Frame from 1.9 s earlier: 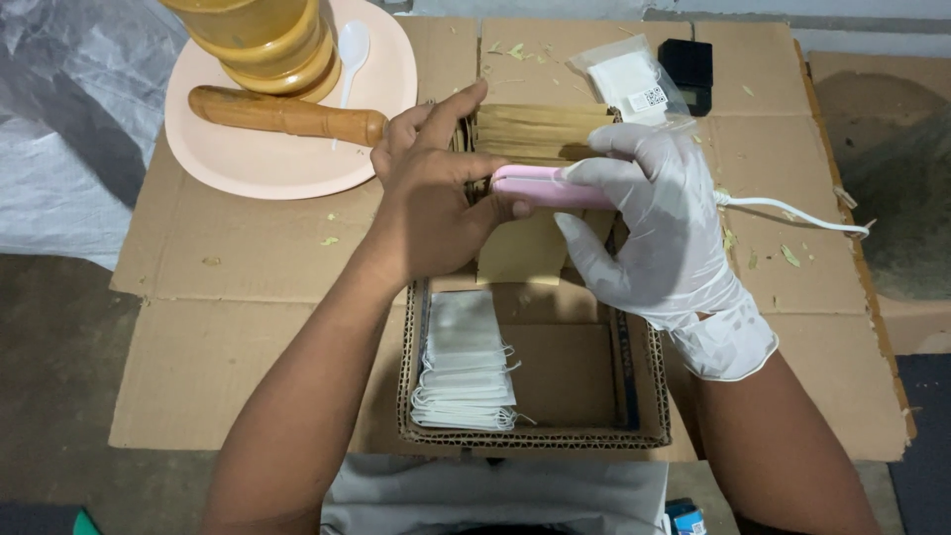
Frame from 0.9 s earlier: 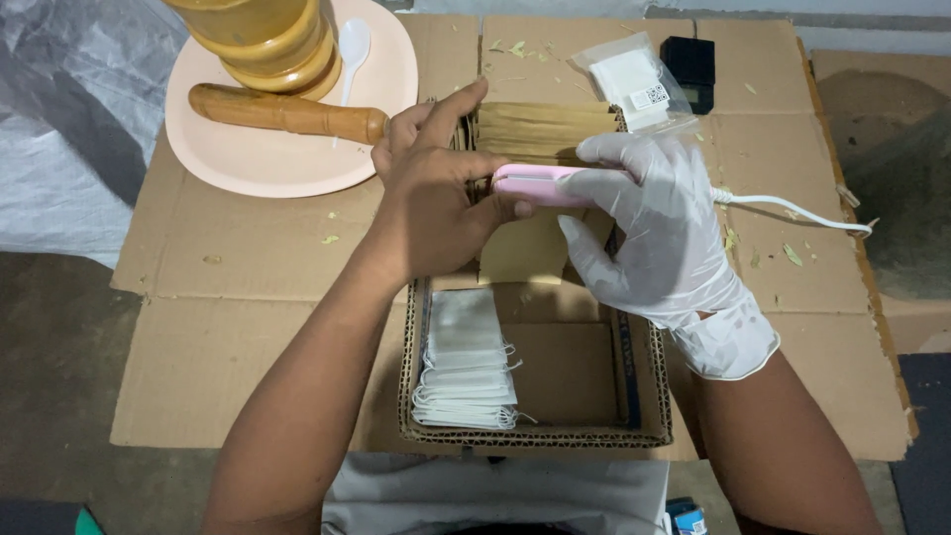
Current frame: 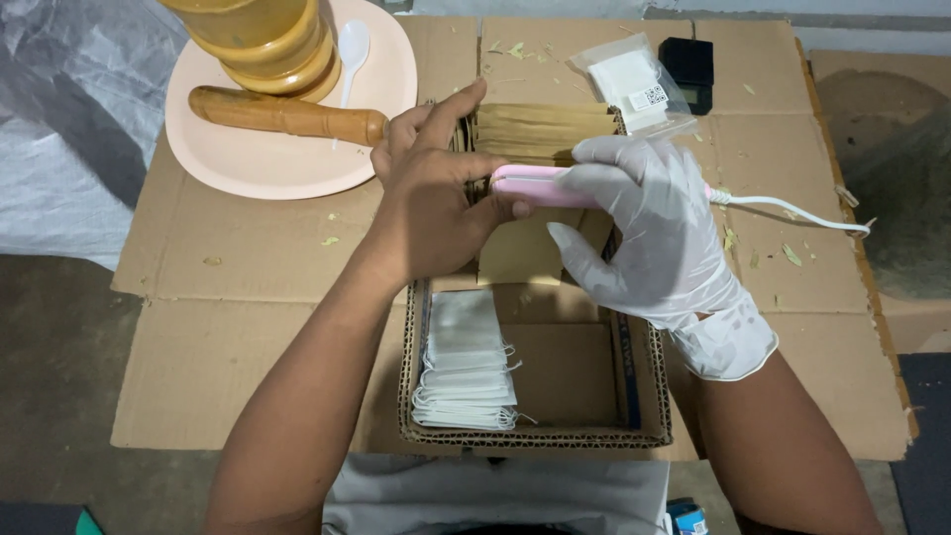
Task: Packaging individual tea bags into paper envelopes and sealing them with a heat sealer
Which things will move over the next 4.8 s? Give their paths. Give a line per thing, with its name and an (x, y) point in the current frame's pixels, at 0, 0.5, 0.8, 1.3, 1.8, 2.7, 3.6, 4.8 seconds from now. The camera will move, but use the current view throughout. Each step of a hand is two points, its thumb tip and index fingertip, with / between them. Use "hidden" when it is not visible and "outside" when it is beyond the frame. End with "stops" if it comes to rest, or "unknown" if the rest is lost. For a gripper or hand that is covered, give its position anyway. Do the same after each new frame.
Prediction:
right hand: (563, 222)/(559, 172) (566, 221)/(563, 179) (564, 229)/(555, 176) (569, 225)/(565, 177) (555, 238)/(544, 172) (555, 231)/(530, 180) (551, 234)/(528, 178) (551, 222)/(567, 150)

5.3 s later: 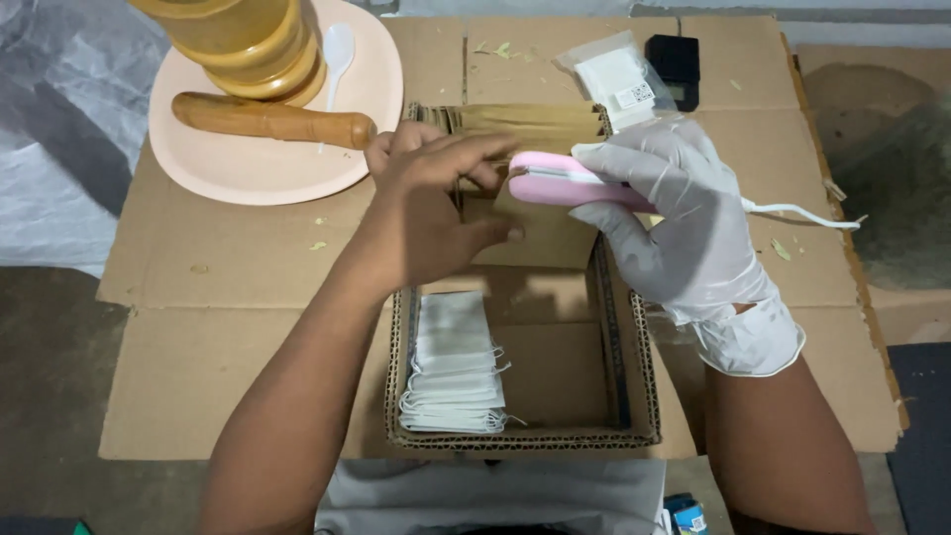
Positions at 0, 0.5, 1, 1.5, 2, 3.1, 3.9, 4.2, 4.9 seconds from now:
pink heat sealer: (609, 187) (607, 176) (637, 154) (637, 156) (677, 195) (867, 249) (818, 251) (831, 251) (826, 262)
brown paper envelope: (542, 226) (541, 224) (539, 213) (525, 227) (523, 202) stops
left hand: (526, 235)/(518, 142) (522, 219)/(485, 216) (521, 207)/(481, 223) (517, 189)/(486, 140) (561, 197)/(555, 94) (740, 224)/(737, 206) (705, 245)/(732, 194) (712, 244)/(735, 192) (729, 243)/(738, 202)
right hand: (578, 198)/(590, 152) (577, 190)/(594, 131) (617, 167)/(637, 96) (613, 167)/(634, 105) (621, 207)/(639, 135) (806, 270)/(811, 203) (746, 268)/(774, 226) (755, 260)/(785, 221) (751, 273)/(774, 227)

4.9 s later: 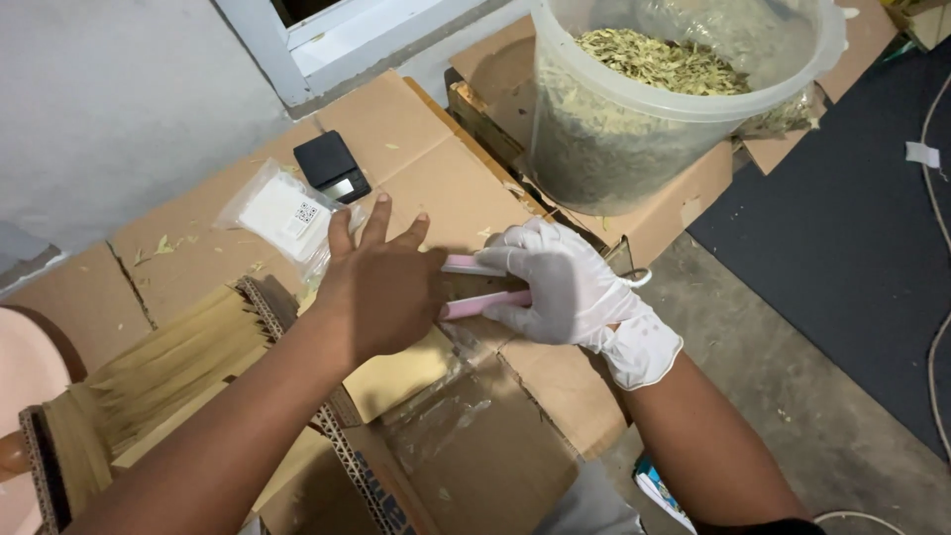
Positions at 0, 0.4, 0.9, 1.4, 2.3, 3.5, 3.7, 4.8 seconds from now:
pink heat sealer: (513, 285) (519, 294) (504, 310) (498, 340) stops
brown paper envelope: (201, 416) (201, 416) (201, 416) (201, 416) (206, 474) outside outside (204, 469)
left hand: (446, 307)/(440, 257) (450, 306)/(447, 260) (379, 375)/(325, 274) outside/(97, 461) (126, 529)/(80, 466) (102, 514)/(116, 493) (117, 509)/(132, 489) (178, 464)/(171, 452)
right hand: (483, 316)/(476, 263) (481, 333)/(473, 259) (454, 306)/(438, 276) (217, 449)/(168, 420) (198, 417)/(147, 410) (179, 463)/(81, 460) (216, 460)/(181, 444) (300, 426)/(277, 385)

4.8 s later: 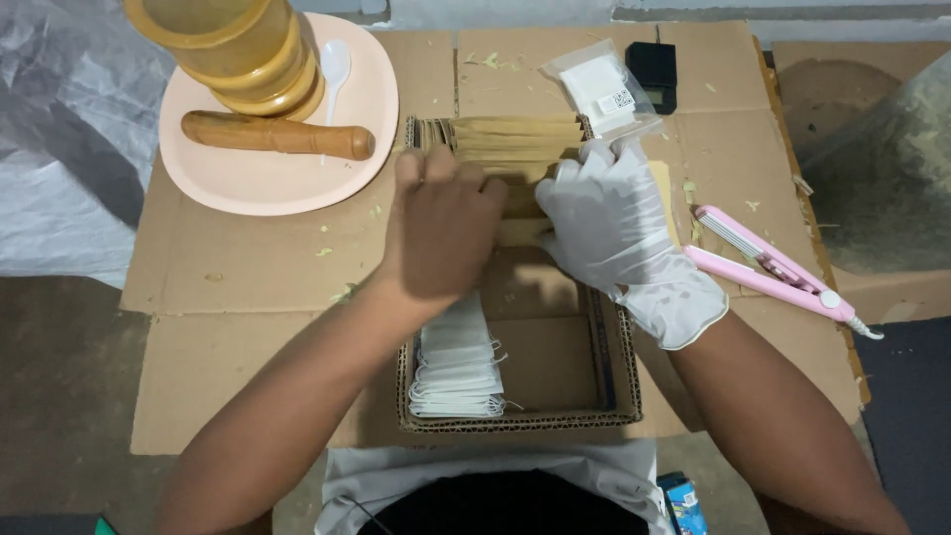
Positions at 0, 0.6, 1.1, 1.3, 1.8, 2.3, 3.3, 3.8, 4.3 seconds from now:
left hand: (487, 210)/(484, 200) (476, 239)/(474, 202) (479, 239)/(467, 209) (467, 250)/(467, 242) (426, 290)/(437, 305) (415, 347)/(449, 311) (427, 346)/(451, 302) (436, 347)/(453, 310) (426, 324)/(445, 316)
right hand: (548, 245)/(562, 205) (565, 237)/(582, 213) (563, 243)/(573, 218) (545, 245)/(552, 230) (491, 320)/(498, 301) (497, 344)/(517, 323) (491, 323)/(493, 317) (483, 329)/(474, 323) (482, 331)/(467, 326)

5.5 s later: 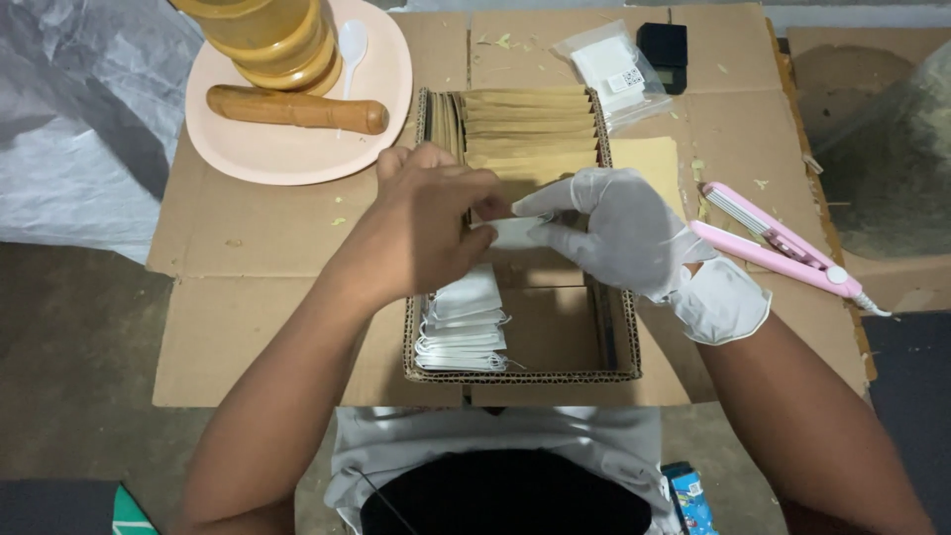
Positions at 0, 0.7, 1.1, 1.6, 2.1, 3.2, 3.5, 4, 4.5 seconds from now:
white tea bag: (516, 233) (538, 215) (539, 210) (536, 214) (534, 214) (535, 215) (535, 214) (534, 214) (548, 221)
left hand: (481, 238)/(493, 220) (508, 207)/(511, 196) (505, 198)/(512, 189) (503, 195)/(506, 189) (502, 193)/(507, 187) (504, 194)/(509, 185) (507, 176)/(509, 164) (490, 197)/(502, 176) (538, 201)/(554, 161)
right hand: (533, 232)/(522, 204) (558, 212)/(548, 182) (563, 204)/(552, 166) (568, 195)/(553, 166) (567, 201)/(559, 158) (567, 197)/(564, 160) (568, 199)/(567, 163) (562, 197)/(564, 167) (591, 199)/(590, 154)

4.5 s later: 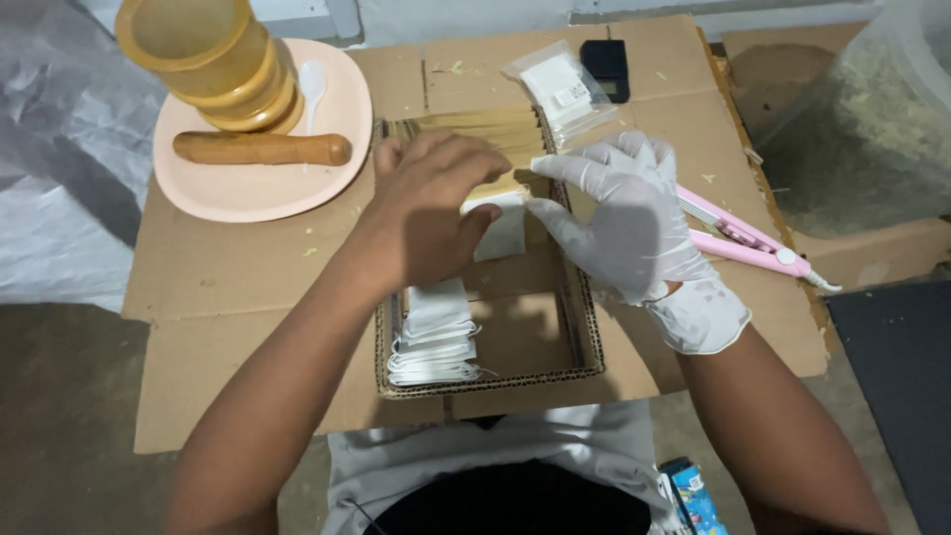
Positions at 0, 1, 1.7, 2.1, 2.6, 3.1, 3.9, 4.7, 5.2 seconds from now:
pink heat sealer: (736, 238) (746, 222) (751, 232) (780, 219) (687, 173) (544, 139) (549, 154) (544, 168) (559, 167)
white tea bag: (499, 226) (499, 226) (499, 226) (499, 226) (499, 226) (498, 221) (492, 215) (477, 209) (494, 196)
left hand: (494, 214)/(505, 175) (693, 234)/(711, 176) (695, 228)/(693, 213) (716, 228)/(736, 184) (626, 209)/(649, 131) (451, 207)/(454, 200) (471, 192)/(460, 190) (460, 183)/(447, 188) (478, 199)/(459, 168)
right hand: (543, 208)/(537, 166) (724, 205)/(737, 166) (710, 249)/(721, 200) (742, 238)/(763, 180) (652, 225)/(662, 127) (539, 164)/(529, 104) (535, 176)/(528, 123) (535, 188)/(530, 146) (545, 182)/(544, 145)

